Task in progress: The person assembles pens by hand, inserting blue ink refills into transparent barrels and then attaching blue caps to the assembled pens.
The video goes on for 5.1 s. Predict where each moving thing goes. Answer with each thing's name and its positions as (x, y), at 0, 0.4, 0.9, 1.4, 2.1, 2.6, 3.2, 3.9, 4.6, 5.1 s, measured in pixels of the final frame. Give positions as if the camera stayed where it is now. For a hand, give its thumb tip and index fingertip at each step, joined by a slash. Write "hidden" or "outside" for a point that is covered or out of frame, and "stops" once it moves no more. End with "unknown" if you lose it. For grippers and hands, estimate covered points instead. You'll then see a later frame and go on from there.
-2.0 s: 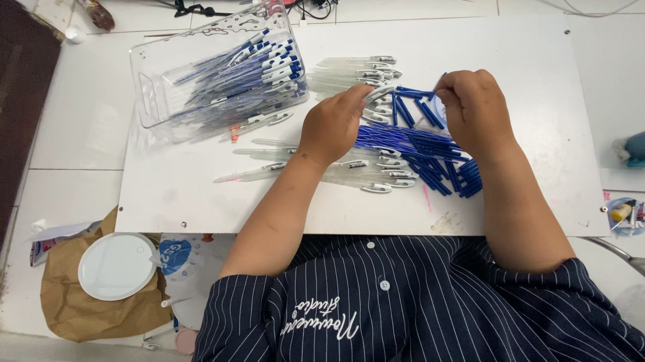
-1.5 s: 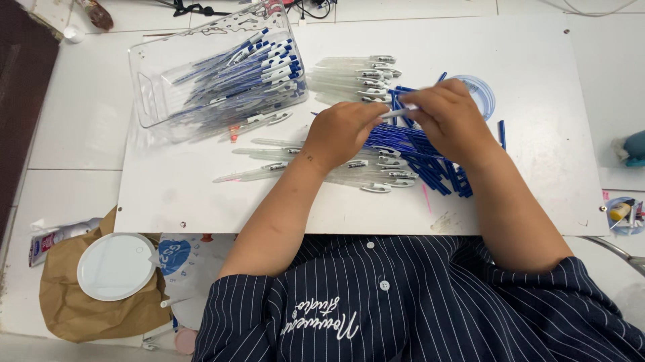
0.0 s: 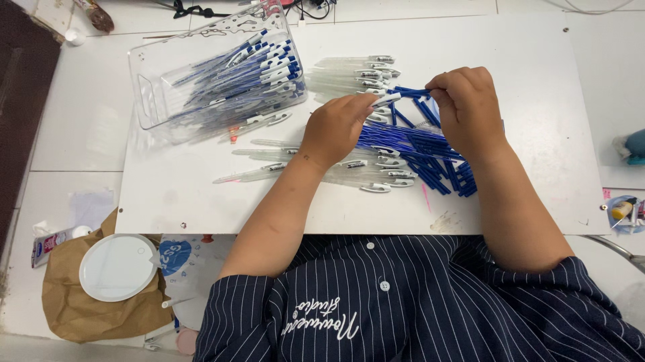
clear pen barrel with white clip: (375, 103) (374, 100) (376, 107) (379, 115) (381, 115) (384, 117) (263, 61) hidden hidden hidden
blue pen cap: (415, 93) (420, 88) (412, 97) (407, 112) (411, 111) (414, 112) (294, 49) hidden hidden hidden
left hand: (368, 111)/(374, 100) (365, 109)/(372, 98) (365, 113)/(377, 104) (381, 124)/(395, 99) (381, 124)/(393, 96) (383, 125)/(391, 105) (261, 86)/(275, 59) (338, 102)/(358, 79) (329, 108)/(352, 94) (346, 101)/(357, 95)
right hand: (439, 90)/(430, 89) (449, 84)/(438, 85) (436, 90)/(427, 91) (411, 104)/(403, 102) (413, 94)/(416, 117) (420, 87)/(420, 127) (468, 70)/(449, 81) (462, 88)/(465, 88) (456, 94)/(452, 94) (466, 82)/(460, 79)

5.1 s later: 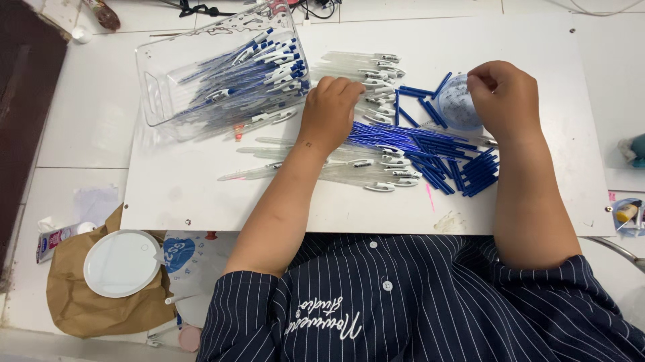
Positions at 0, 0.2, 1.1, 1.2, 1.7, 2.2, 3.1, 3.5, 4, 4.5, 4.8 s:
clear pen barrel with white clip: hidden (361, 100) (385, 103) (386, 103) (386, 105) (378, 98) (372, 93) (371, 91) (372, 94) (381, 106) (374, 89)
thin blue ink refill: hidden hidden hidden hidden hidden hidden (393, 110) (441, 77) (441, 78) (415, 100) hidden
left hand: (351, 99)/(363, 94) (353, 104)/(367, 99) (362, 112)/(386, 101) (364, 110)/(387, 101) (365, 112)/(389, 101) (375, 107)/(381, 92) (368, 102)/(371, 91) (365, 101)/(369, 87) (363, 105)/(371, 94) (372, 115)/(378, 107) (366, 100)/(370, 84)
right hand: (474, 81)/(468, 79) (458, 100)/(463, 102) (442, 87)/(433, 88) (439, 88)/(430, 88) (437, 87)/(431, 89) (420, 117)/(418, 111) (427, 111)/(420, 109) (491, 74)/(481, 76) (493, 70)/(482, 77) (445, 91)/(441, 93) (431, 98)/(430, 88)

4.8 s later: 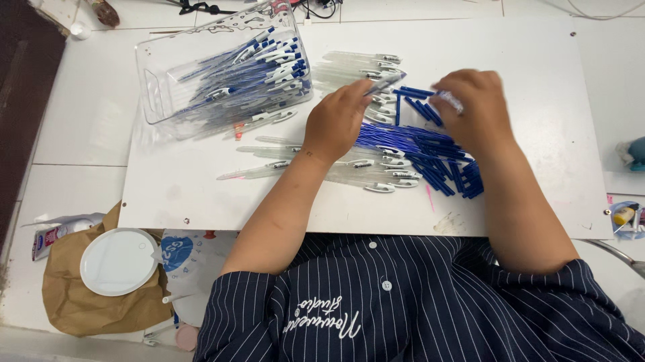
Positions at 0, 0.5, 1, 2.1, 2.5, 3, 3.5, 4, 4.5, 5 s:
clear pen barrel with white clip: (375, 89) (374, 95) (375, 93) (387, 110) (386, 109) (379, 93) (263, 63) hidden hidden hidden
clear pen barrel with white clip: hidden hidden hidden hidden hidden hidden hidden (358, 110) (361, 114) (369, 100)
blue pen cap: (416, 108) (406, 110) (428, 88) (421, 105) (416, 104) (407, 85) hidden hidden hidden hidden
left hand: (367, 101)/(371, 85) (372, 102)/(375, 88) (371, 103)/(371, 94) (382, 117)/(388, 110) (382, 116)/(384, 108) (366, 103)/(382, 86) (267, 83)/(282, 64) (349, 114)/(356, 117) (356, 112)/(363, 113) (360, 106)/(375, 100)
right hand: (432, 99)/(431, 89) (421, 115)/(418, 108) (439, 93)/(437, 90) (420, 100)/(423, 93) (423, 98)/(422, 98) (439, 81)/(433, 69) (488, 71)/(470, 72) (460, 87)/(459, 84) (452, 97)/(453, 95) (470, 77)/(464, 83)

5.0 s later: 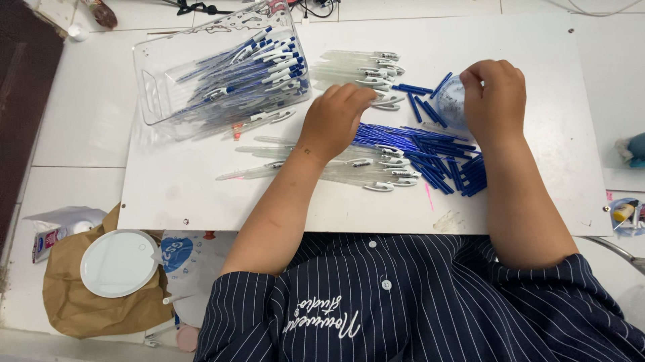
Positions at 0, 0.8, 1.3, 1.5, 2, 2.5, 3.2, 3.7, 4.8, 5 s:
clear pen barrel with white clip: (369, 100) (385, 108) (375, 96) (375, 97) (374, 95) (380, 114) (370, 87) (370, 92) (383, 107) (382, 105)
thin blue ink refill: hidden hidden hidden (386, 125) (412, 92) (396, 114) hidden hidden hidden hidden
blue pen cap: (414, 108) (414, 108) (414, 108) (414, 108) (414, 108) (414, 108) (414, 108) (415, 87) (414, 103) (413, 99)
left hand: (360, 105)/(374, 99) (382, 116)/(391, 106) (373, 102)/(376, 91) (373, 103)/(373, 96) (371, 102)/(374, 97) (378, 119)/(382, 113) (366, 97)/(363, 88) (370, 98)/(368, 94) (383, 116)/(385, 102) (380, 115)/(379, 103)
right hand: (470, 76)/(464, 82) (415, 100)/(414, 94) (423, 116)/(420, 107) (413, 134)/(412, 124) (436, 92)/(430, 93) (424, 114)/(418, 111) (414, 104)/(414, 106) (440, 87)/(434, 85) (419, 99)/(417, 91) (427, 92)/(423, 97)

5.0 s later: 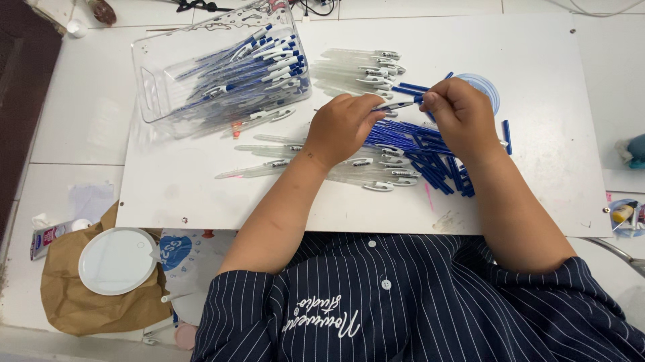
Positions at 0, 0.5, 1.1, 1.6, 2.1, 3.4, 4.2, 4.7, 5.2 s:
clear pen barrel with white clip: (383, 106) (385, 110) (260, 57) hidden hidden hidden hidden hidden hidden
clear pen barrel with white clip: hidden hidden hidden hidden (355, 101) (378, 107) (366, 85) (371, 96) (379, 107)
thin blue ink refill: hidden hidden hidden hidden hidden hidden (387, 127) (394, 108) (397, 107)
left hand: (381, 115)/(381, 104) (383, 117)/(385, 107) (264, 79)/(275, 55) (352, 108)/(378, 93) (351, 103)/(359, 102) (369, 106)/(382, 104) (363, 90)/(364, 84) (375, 102)/(372, 92) (379, 112)/(380, 102)
right hand: (429, 92)/(424, 97) (422, 98)/(421, 100) (484, 73)/(471, 70) (465, 83)/(465, 82) (449, 91)/(454, 89) (415, 103)/(411, 101) (413, 123)/(408, 115) (418, 107)/(415, 106) (419, 106)/(416, 104)

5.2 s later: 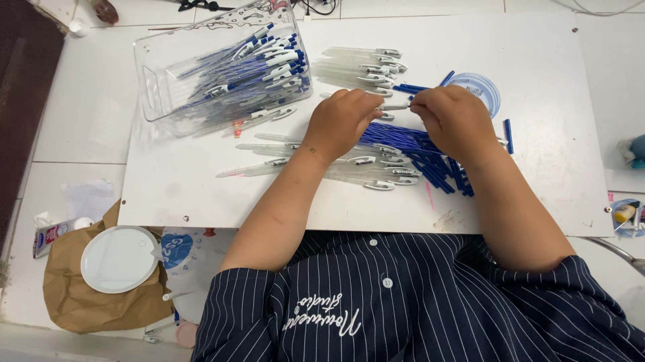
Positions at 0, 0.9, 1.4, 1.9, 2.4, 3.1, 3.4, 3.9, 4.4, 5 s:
clear pen barrel with white clip: (379, 107) (366, 83) (372, 93) (379, 98) (380, 113) (384, 110) (386, 111) (286, 56) (267, 57) hidden
blue pen cap: hidden (418, 108) (415, 106) (415, 90) (409, 110) (416, 106) (418, 105) (315, 40) hidden hidden
left hand: (379, 111)/(381, 101) (365, 91)/(364, 87) (377, 98)/(372, 89) (378, 106)/(379, 95) (380, 119)/(387, 108) (382, 117)/(388, 106) (384, 117)/(391, 106) (281, 69)/(299, 41) (305, 62)/(296, 49) (354, 108)/(356, 111)
right hand: (419, 106)/(416, 103) (461, 78)/(460, 67) (424, 112)/(424, 106) (429, 94)/(425, 91) (408, 106)/(408, 105) (420, 91)/(418, 108) (421, 88)/(418, 118) (476, 67)/(464, 62) (474, 65)/(470, 84) (459, 91)/(462, 86)

